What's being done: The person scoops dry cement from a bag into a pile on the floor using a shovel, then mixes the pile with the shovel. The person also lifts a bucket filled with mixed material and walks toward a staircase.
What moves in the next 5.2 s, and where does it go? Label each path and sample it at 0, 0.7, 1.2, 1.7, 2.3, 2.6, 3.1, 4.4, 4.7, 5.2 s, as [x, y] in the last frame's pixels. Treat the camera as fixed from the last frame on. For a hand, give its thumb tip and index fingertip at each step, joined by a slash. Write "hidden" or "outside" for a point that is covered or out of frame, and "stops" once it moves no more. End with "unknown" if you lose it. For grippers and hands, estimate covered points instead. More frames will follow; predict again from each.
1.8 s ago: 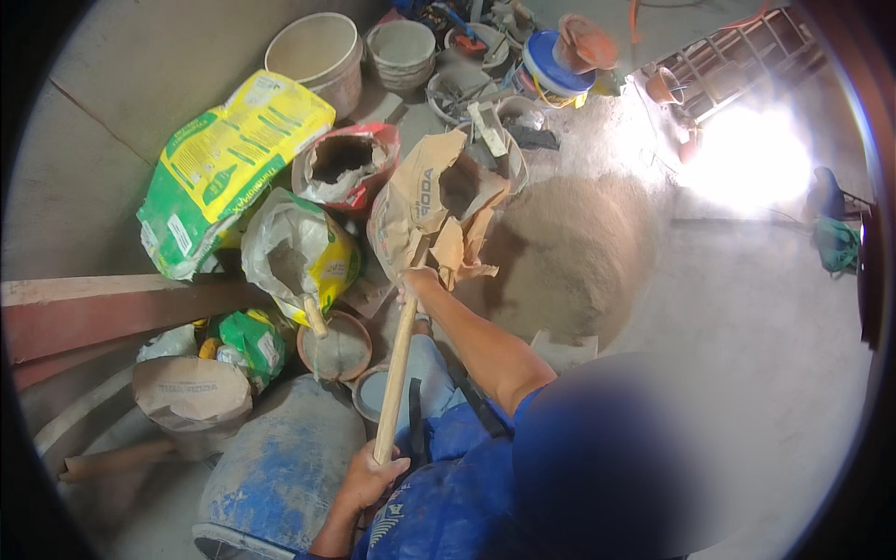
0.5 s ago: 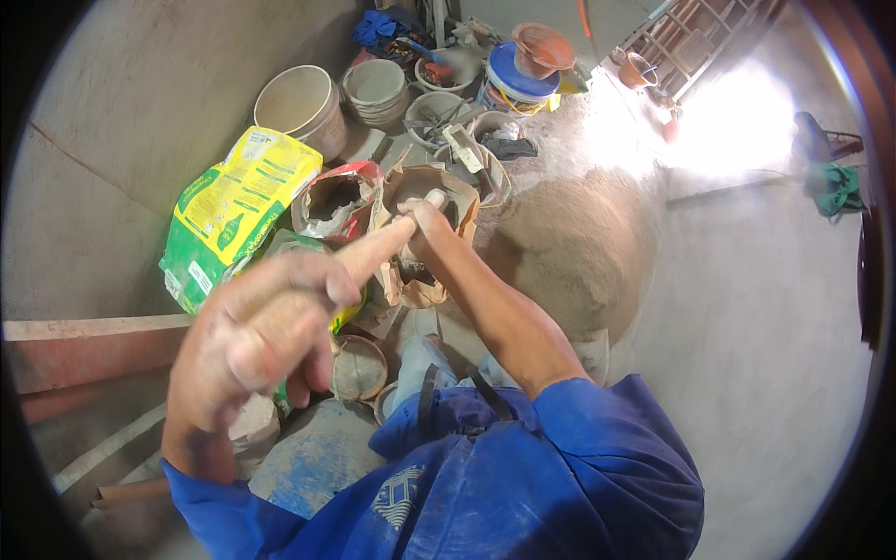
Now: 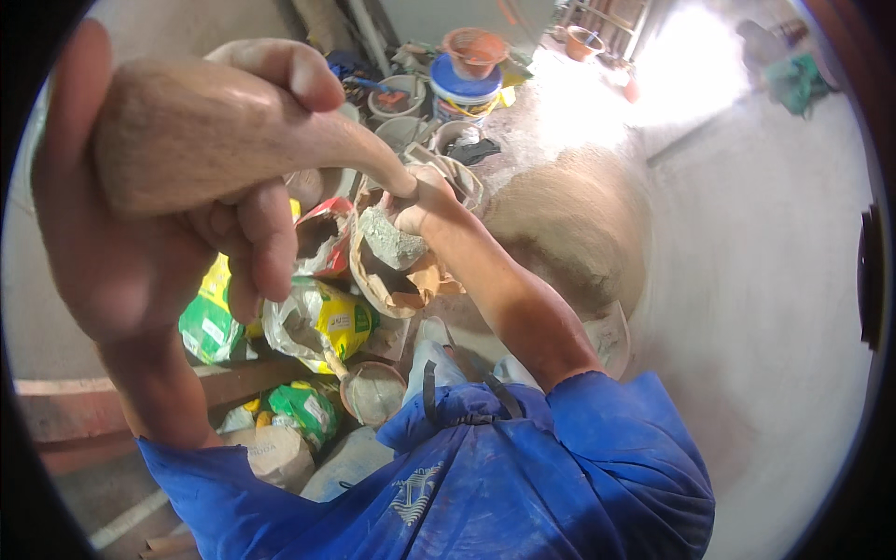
wooden-handled hoe-like shovel: [378, 161] [646, 306] [581, 371] [568, 370] [571, 366] [509, 340] [426, 325] [404, 345] [396, 337] [378, 285]
right hand: [402, 165]/[394, 170] [615, 277]/[613, 277] [595, 354]/[595, 358] [588, 357]/[588, 361] [614, 345]/[611, 351] [519, 303]/[526, 302] [401, 292]/[409, 285] [397, 296]/[398, 295] [391, 287]/[390, 287] [397, 254]/[396, 260]

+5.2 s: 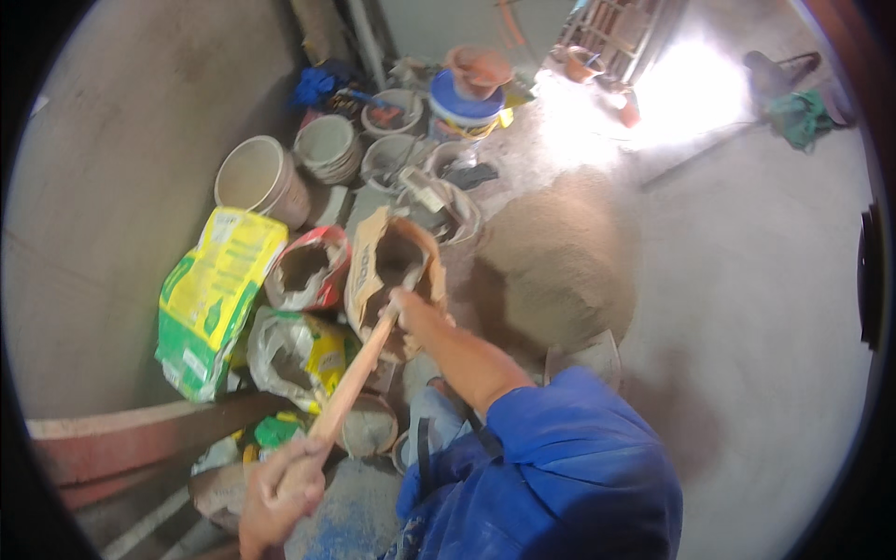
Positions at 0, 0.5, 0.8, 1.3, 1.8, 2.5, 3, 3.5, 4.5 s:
wooden-handled hoe-like shovel: [378, 336] [368, 294] [387, 269] [594, 283] [637, 358] [558, 396] [586, 407] [543, 398] [417, 356]
left hand: [320, 494]/[315, 445] [214, 410]/[265, 327] [103, 485]/[264, 271] unknown
right hand: [392, 290]/[390, 296] [389, 261]/[393, 261] [389, 233]/[389, 234] [523, 228]/[516, 224] [614, 337]/[610, 339] [579, 381]/[578, 384] [618, 396]/[614, 400] [573, 367]/[572, 370] [404, 316]/[408, 311]

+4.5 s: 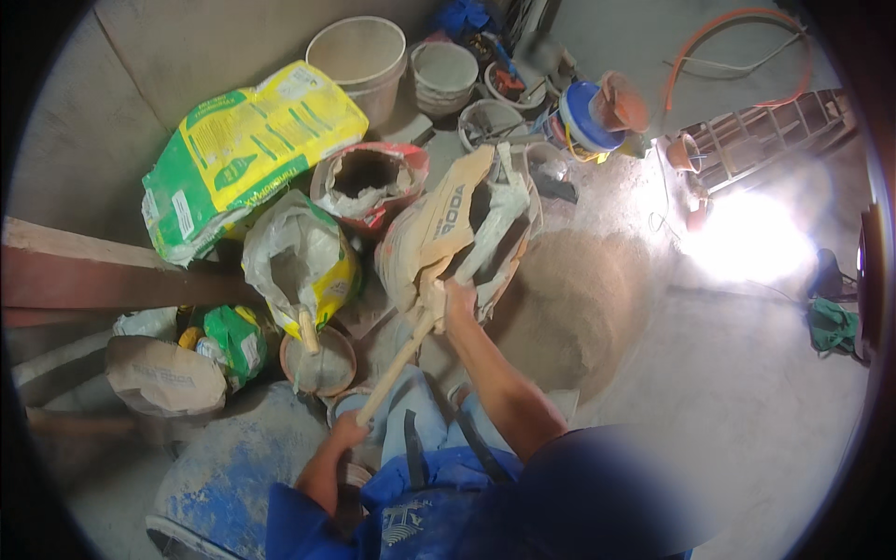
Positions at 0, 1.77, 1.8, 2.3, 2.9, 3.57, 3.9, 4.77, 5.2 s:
wooden-handled hoe-like shovel: [427, 322] [424, 324] [429, 317] [522, 246] [682, 376] [545, 430] [512, 427] [503, 431] [512, 433]
left hand: [370, 427]/[369, 418] [385, 479]/[386, 419] [397, 474]/[398, 409] [849, 242]/[757, 351] [814, 450]/[773, 465] [509, 443]/[512, 431] [447, 411]/[448, 408] [436, 406]/[439, 405] [444, 404]/[448, 402]
right hand: [442, 277]/[445, 274] [435, 264]/[430, 265] [439, 258]/[434, 259] [490, 213]/[487, 215] [633, 294]/[623, 284] [559, 420]/[556, 422] [528, 424]/[528, 427] [522, 429]/[519, 430] [530, 431]/[527, 434]

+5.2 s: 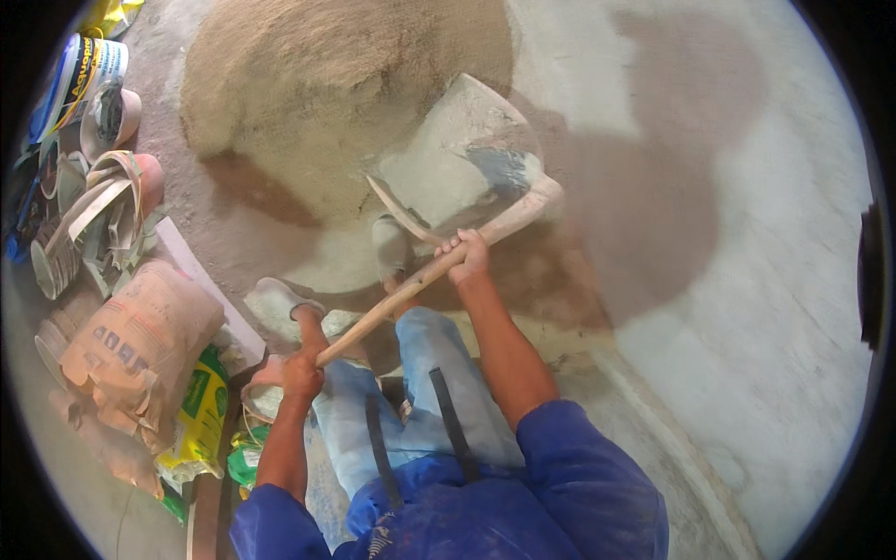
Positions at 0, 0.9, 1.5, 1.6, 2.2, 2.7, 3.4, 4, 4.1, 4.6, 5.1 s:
wooden-handled hoe-like shovel: [437, 267] [454, 283] [358, 363] [283, 393] [208, 432] [204, 386] [221, 409] [170, 473] [155, 484] [110, 529] hidden
left hand: [316, 366]/[319, 358] [327, 363]/[330, 357] [308, 430]/[306, 432] [306, 453]/[304, 453] [337, 473]/[331, 469] [308, 448]/[304, 441] [319, 493]/[313, 477] outside outside unknown
right hand: [461, 230]/[463, 237] [492, 248]/[491, 252] [392, 284]/[405, 280] [236, 363]/[244, 358] [164, 464]/[159, 452] [151, 354]/[155, 351] [172, 358]/[177, 358] [150, 381]/[156, 380] [142, 388]/[145, 385] [88, 416]/[94, 412] unknown

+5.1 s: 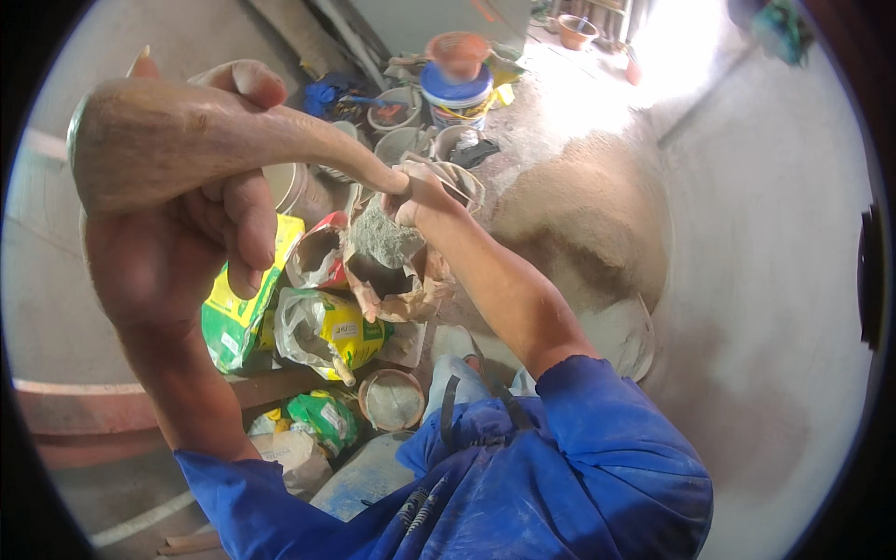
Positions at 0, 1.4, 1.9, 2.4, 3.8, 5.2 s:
wooden-handled hoe-like shovel: [367, 167] [577, 383] [603, 397] [528, 379] [423, 382] [418, 382]
left hand: [150, 72]/[268, 70] [516, 385]/[518, 381] [543, 417]/[538, 412] [523, 464]/[512, 460] [474, 391]/[459, 377] [563, 363]/[560, 371]
right hand: [394, 165]/[396, 169] [618, 355]/[617, 359] [647, 363]/[643, 370] [558, 366]/[556, 366] [670, 439]/[667, 440] [646, 326]/[638, 336]

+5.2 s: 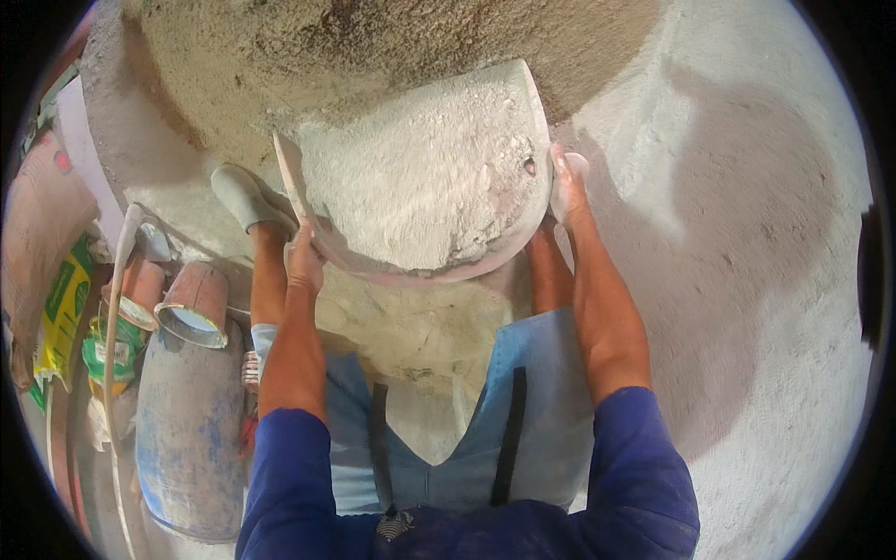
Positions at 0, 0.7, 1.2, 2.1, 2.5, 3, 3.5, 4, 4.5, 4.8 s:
cut-open pink plastic basin: [417, 179] [411, 199] [378, 254] outside outside [290, 38] hidden hidden hidden hidden
left hand: [303, 219]/[318, 217] [318, 249]/[336, 242] [253, 304]/[287, 288] [202, 117]/[221, 127] [234, 158]/[257, 162] [126, 246]/[167, 219] [49, 290]/[84, 246] [87, 367]/[121, 319] [123, 407]/[135, 371] [120, 477]/[128, 453]
right hand: [557, 144]/[534, 152] [528, 199]/[514, 203] [570, 255]/[542, 243] [605, 48]/[575, 43] [571, 109]/[549, 106] [673, 131]/[671, 114] unknown

